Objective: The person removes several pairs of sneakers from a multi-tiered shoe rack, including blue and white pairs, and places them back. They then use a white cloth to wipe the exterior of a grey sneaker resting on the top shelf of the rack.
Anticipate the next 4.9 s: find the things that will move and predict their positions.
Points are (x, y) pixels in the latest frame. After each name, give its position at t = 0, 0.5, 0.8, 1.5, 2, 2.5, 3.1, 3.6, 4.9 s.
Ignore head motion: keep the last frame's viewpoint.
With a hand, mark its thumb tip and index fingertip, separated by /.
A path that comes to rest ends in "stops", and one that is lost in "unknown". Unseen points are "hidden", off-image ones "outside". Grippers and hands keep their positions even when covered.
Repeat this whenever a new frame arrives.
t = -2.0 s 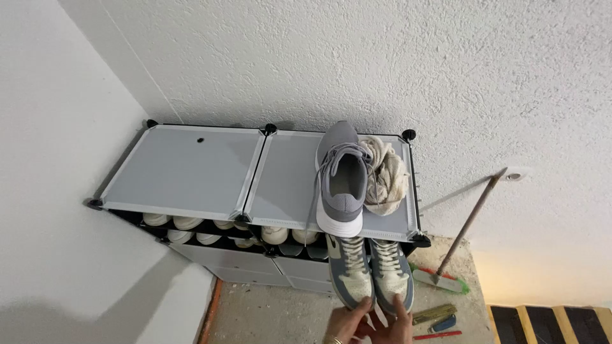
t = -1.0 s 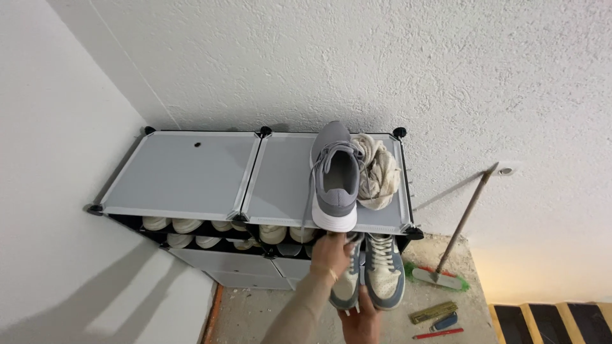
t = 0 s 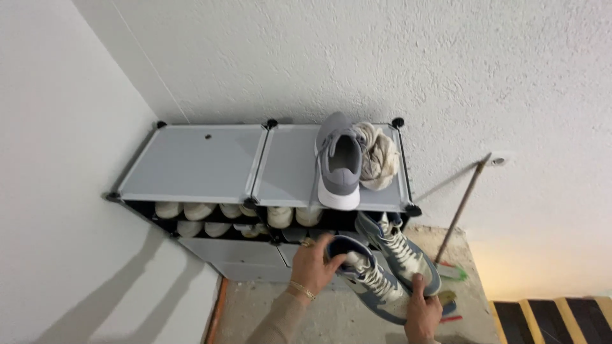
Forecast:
pair of blue and white sneakers: (384, 268) (389, 288) (383, 285) (370, 294) (349, 263) (348, 228) (351, 217) (353, 220) (359, 212)
left hand: (345, 256)/(333, 238) (364, 318)/(350, 264) (355, 318)/(349, 268) (338, 327)/(323, 325) (340, 293)/(331, 301) (348, 237)/(342, 249) (348, 223)/(343, 207) (338, 229)/(342, 219) (301, 264)/(293, 248)
right hand: (419, 275)/(416, 291) (422, 267)/(418, 282) (412, 257)/(420, 275) (389, 248)/(388, 256) (344, 329)/(360, 292) (346, 262)/(356, 235) (355, 225)/(365, 207) (359, 228)/(375, 222) (294, 225)/(301, 214)

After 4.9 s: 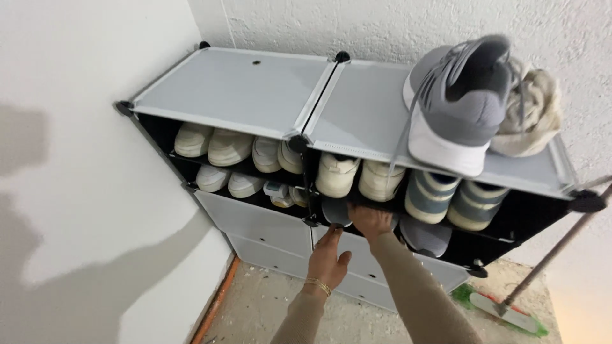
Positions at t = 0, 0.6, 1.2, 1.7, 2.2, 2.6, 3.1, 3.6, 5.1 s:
pair of dark grey sneakers: (352, 215) (357, 208) (362, 220) (361, 245) (370, 243) (371, 273) (398, 331) outside (338, 281)
left hand: (348, 253)/(341, 229) (337, 238)/(329, 214) (343, 215)/(339, 229) (341, 272)/(337, 278) (368, 301)/(365, 311) (370, 332)/outside outside/(330, 294) (291, 314)/(328, 235) outside/(315, 334)
right hand: (346, 200)/(356, 189) (351, 205)/(368, 203) (366, 237)/(380, 226) (398, 262)/(380, 272) (400, 269)/(404, 275) (420, 300)/(414, 326) outside (495, 327)/outside (377, 287)/(368, 282)

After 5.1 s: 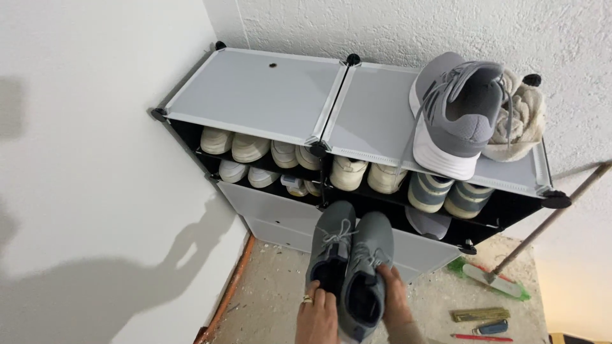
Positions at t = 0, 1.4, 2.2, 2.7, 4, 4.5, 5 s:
pair of dark grey sneakers: (350, 266) (360, 210) (367, 207) stops
light grey sneaker with white sole: (428, 223) (428, 223) (430, 223) (428, 221) (442, 296) (455, 268) (466, 250)
left hand: (338, 322)/(332, 305) (345, 222)/(350, 214) (356, 238)/(354, 219) (390, 274)/(388, 268) (382, 299)/(402, 305) (421, 286)/(422, 275) (437, 256)/(431, 247)
right hand: (380, 269)/(373, 265) (375, 217)/(393, 209) (421, 225)/(464, 225) (415, 228)/(450, 229) (496, 271)/(495, 263) (480, 296)/(482, 253) (459, 275)/(485, 256)

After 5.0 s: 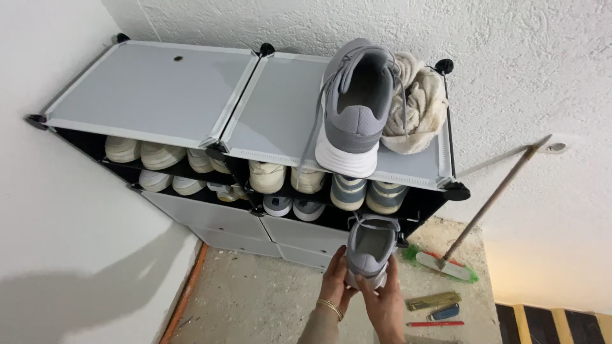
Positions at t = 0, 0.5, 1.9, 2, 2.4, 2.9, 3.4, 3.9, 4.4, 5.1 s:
light grey sneaker with white sole: (370, 248) (377, 231) (345, 218) stops
pair of beige sneakers: (142, 153) (142, 153) (142, 153) (142, 153) (140, 152) (159, 158) (115, 170) (108, 176) (120, 183) (130, 256)
left hand: (344, 256)/(345, 246) (371, 245)/(362, 224) (133, 195)/(141, 192) (124, 183)/(124, 178) (120, 149)/(129, 156) (139, 155)/(145, 157) (96, 190)/(112, 197) (106, 166)/(86, 136) (92, 174)/(100, 174) (106, 254)/(125, 225)
right hand: (359, 275)/(389, 253) (380, 241)/(394, 245) (159, 173)/(178, 164) (155, 164)/(180, 159) (168, 147)/(162, 157) (173, 159)/(182, 154) (118, 178)/(137, 184) (112, 182)/(131, 186) (133, 212)/(150, 207) (153, 281)/(171, 254)

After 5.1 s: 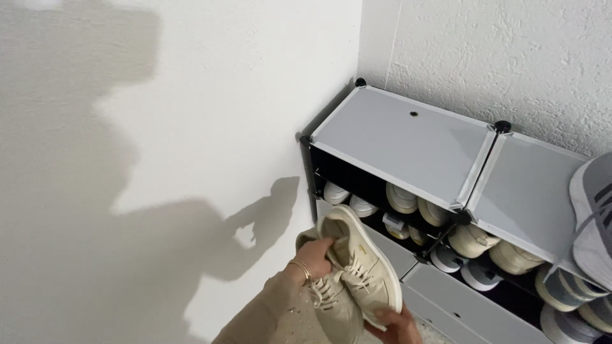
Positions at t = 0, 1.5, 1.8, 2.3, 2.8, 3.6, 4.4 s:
pair of beige sneakers: (346, 277) (336, 190) (339, 184) (340, 179) (337, 174) (342, 169) (349, 175)
left hand: (328, 266)/(338, 244) (345, 198)/(334, 194) (351, 178)/(339, 166) (368, 164)/(344, 152) (316, 197)/(304, 187) (331, 175)/(321, 179) (395, 199)/(392, 203)
right hand: (377, 315)/(380, 289) (351, 228)/(360, 228) (343, 213)/(366, 206) (335, 203)/(371, 197) (326, 184)/(371, 186) (351, 174)/(372, 176) (433, 211)/(430, 210)

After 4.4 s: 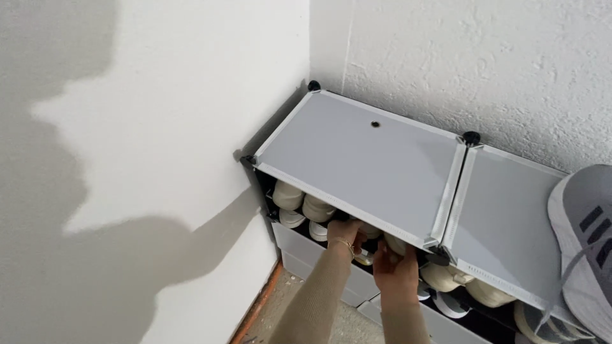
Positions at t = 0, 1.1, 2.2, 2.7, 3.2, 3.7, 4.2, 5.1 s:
pair of white sneakers with green lining: (382, 238) (371, 262) (366, 281) (366, 284) outside (339, 295) (360, 254) (371, 243)
left hand: (362, 221)/(360, 225) (333, 279)/(331, 286) (372, 250)/(392, 225) (376, 278)/(390, 261) (328, 327)/(330, 326) (311, 290)/(318, 288) (342, 241)/(353, 235) (340, 263)/(340, 250)
right hand: (404, 236)/(400, 235) (378, 295)/(378, 285) (367, 320)/(364, 301) (362, 342)/(361, 327) unknown

